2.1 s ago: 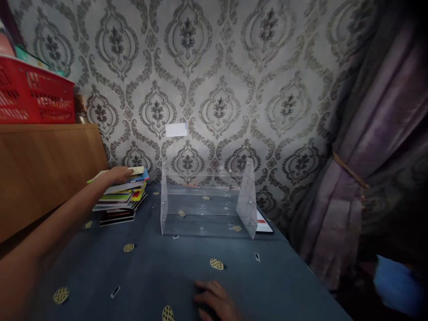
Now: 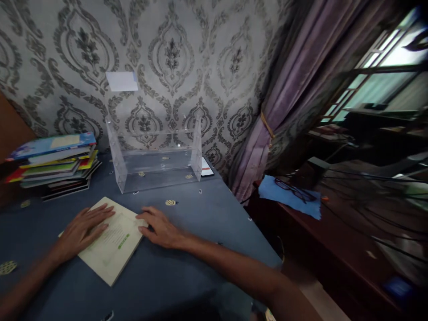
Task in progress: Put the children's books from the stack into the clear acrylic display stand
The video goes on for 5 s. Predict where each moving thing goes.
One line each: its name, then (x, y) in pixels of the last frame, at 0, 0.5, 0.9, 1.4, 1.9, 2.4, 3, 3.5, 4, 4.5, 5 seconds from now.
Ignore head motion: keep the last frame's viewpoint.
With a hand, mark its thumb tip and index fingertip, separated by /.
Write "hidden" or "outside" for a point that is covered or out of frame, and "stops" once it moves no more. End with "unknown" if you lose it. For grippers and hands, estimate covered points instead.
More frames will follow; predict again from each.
cream and green illustrated book: (110, 238) (124, 232) (124, 231) (123, 230) (123, 230) (121, 227) (129, 248) (130, 247) (127, 244) (125, 246) (125, 248)
left hand: (104, 225)/(114, 213) (113, 213)/(120, 202) (120, 209)/(124, 201) (123, 207)/(126, 199) (130, 214)/(138, 206) (152, 240)/(157, 224) (139, 297)/(161, 279) (138, 296)/(157, 280) (136, 292)/(153, 269) (143, 288)/(149, 267) (137, 282)/(146, 268)
right hand: (140, 230)/(134, 218) (145, 229)/(140, 222) (149, 224)/(144, 223) (151, 222)/(142, 221) (155, 208)/(147, 203) (155, 209)/(147, 207) (115, 243)/(104, 238) (144, 217)/(140, 208) (156, 243)/(146, 235) (168, 286)/(153, 280) (172, 276)/(158, 266)

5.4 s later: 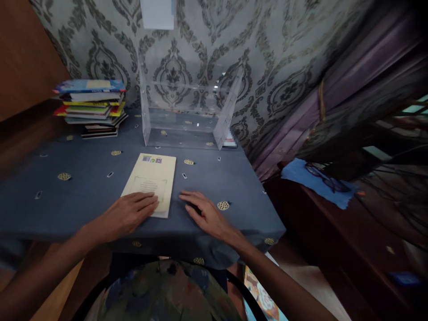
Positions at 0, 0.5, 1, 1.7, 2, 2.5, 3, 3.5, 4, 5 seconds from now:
cream and green illustrated book: (150, 183) (146, 182) (147, 182) (146, 181) (148, 181) (146, 179) (148, 179) (141, 157) (159, 172) (155, 181)
left hand: (147, 210)/(160, 206) (167, 190)/(161, 183) (171, 173)/(164, 177) (173, 177)/(165, 179) (155, 206)/(162, 185) (142, 206)/(149, 195) (129, 183)/(135, 194) (112, 147)/(127, 148) (146, 152)/(149, 158) (169, 171)/(166, 167)
right hand: (187, 206)/(176, 197) (181, 166)/(174, 157) (188, 163)/(183, 151) (185, 169)/(176, 160) (181, 175)/(173, 168) (169, 200)/(156, 190) (151, 197)/(144, 192) (160, 147)/(156, 150) unknown

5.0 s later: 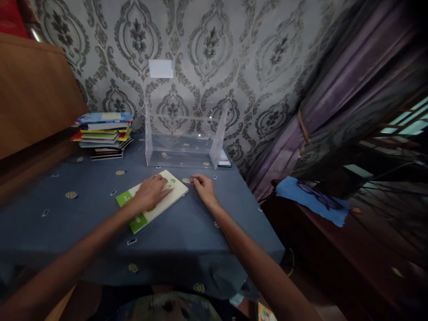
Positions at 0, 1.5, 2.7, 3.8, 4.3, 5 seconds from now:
cream and green illustrated book: (154, 199) (151, 196) (150, 199) (174, 194) stops
left hand: (167, 189)/(165, 185) (141, 223)/(149, 203) (148, 184)/(141, 185) (157, 182)/(151, 187) (165, 178)/(169, 175) (165, 179)/(168, 174)
right hand: (192, 179)/(189, 177) (180, 192)/(175, 189) (160, 214)/(154, 213) (186, 182)/(187, 188) (168, 182)/(165, 173) (173, 194)/(180, 181)

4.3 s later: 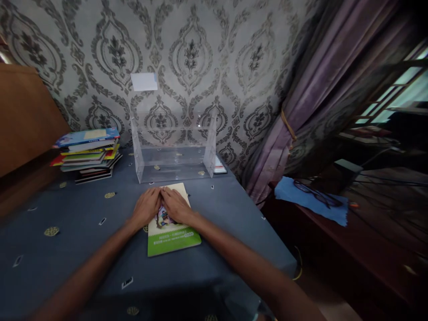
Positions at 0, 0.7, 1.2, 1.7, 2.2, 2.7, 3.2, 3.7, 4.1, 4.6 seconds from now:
cream and green illustrated book: (171, 217) (171, 217) (171, 217) (171, 217) (171, 217) (171, 217) (171, 217) (170, 215) (170, 214) (174, 203)
left hand: (159, 197)/(163, 192) (159, 198)/(162, 191) (159, 198)/(162, 191) (158, 197)/(161, 191) (155, 196)/(159, 190) (154, 197)/(155, 191) (161, 208)/(155, 197) (151, 205)/(146, 195) (159, 213)/(158, 205) (161, 201)/(153, 186)
right hand: (162, 201)/(159, 192) (170, 216)/(176, 198) (172, 239)/(175, 211) (167, 224)/(169, 203) (167, 198)/(170, 186) (176, 211)/(177, 197) (175, 217)/(177, 201) (175, 216)/(178, 200) (176, 215)/(179, 201) (185, 199)/(184, 196)

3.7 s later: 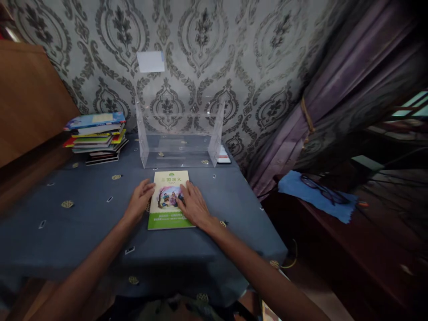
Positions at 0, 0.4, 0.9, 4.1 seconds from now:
cream and green illustrated book: (171, 198) (171, 198) (175, 187) (209, 80)
left hand: (153, 188)/(150, 179) (161, 195)/(160, 189) (162, 184)/(156, 171) (186, 92)/(187, 91)
right hand: (176, 199)/(180, 186) (177, 199)/(180, 186) (186, 185)/(185, 182) (224, 90)/(221, 100)

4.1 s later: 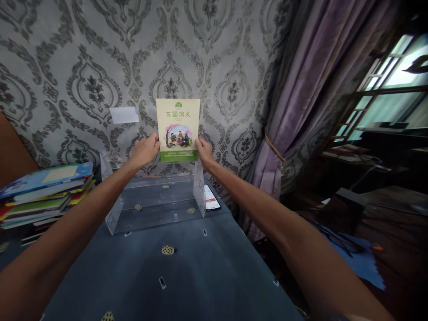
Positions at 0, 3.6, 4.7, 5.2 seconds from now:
blue book with cream text panel: (49, 177) (24, 190) (42, 319) outside
left hand: (158, 142)/(159, 141) (31, 206)/(48, 195) outside/(14, 319) outside/(64, 314)
right hand: (195, 138)/(195, 146) outside (101, 313)/(104, 288) outside

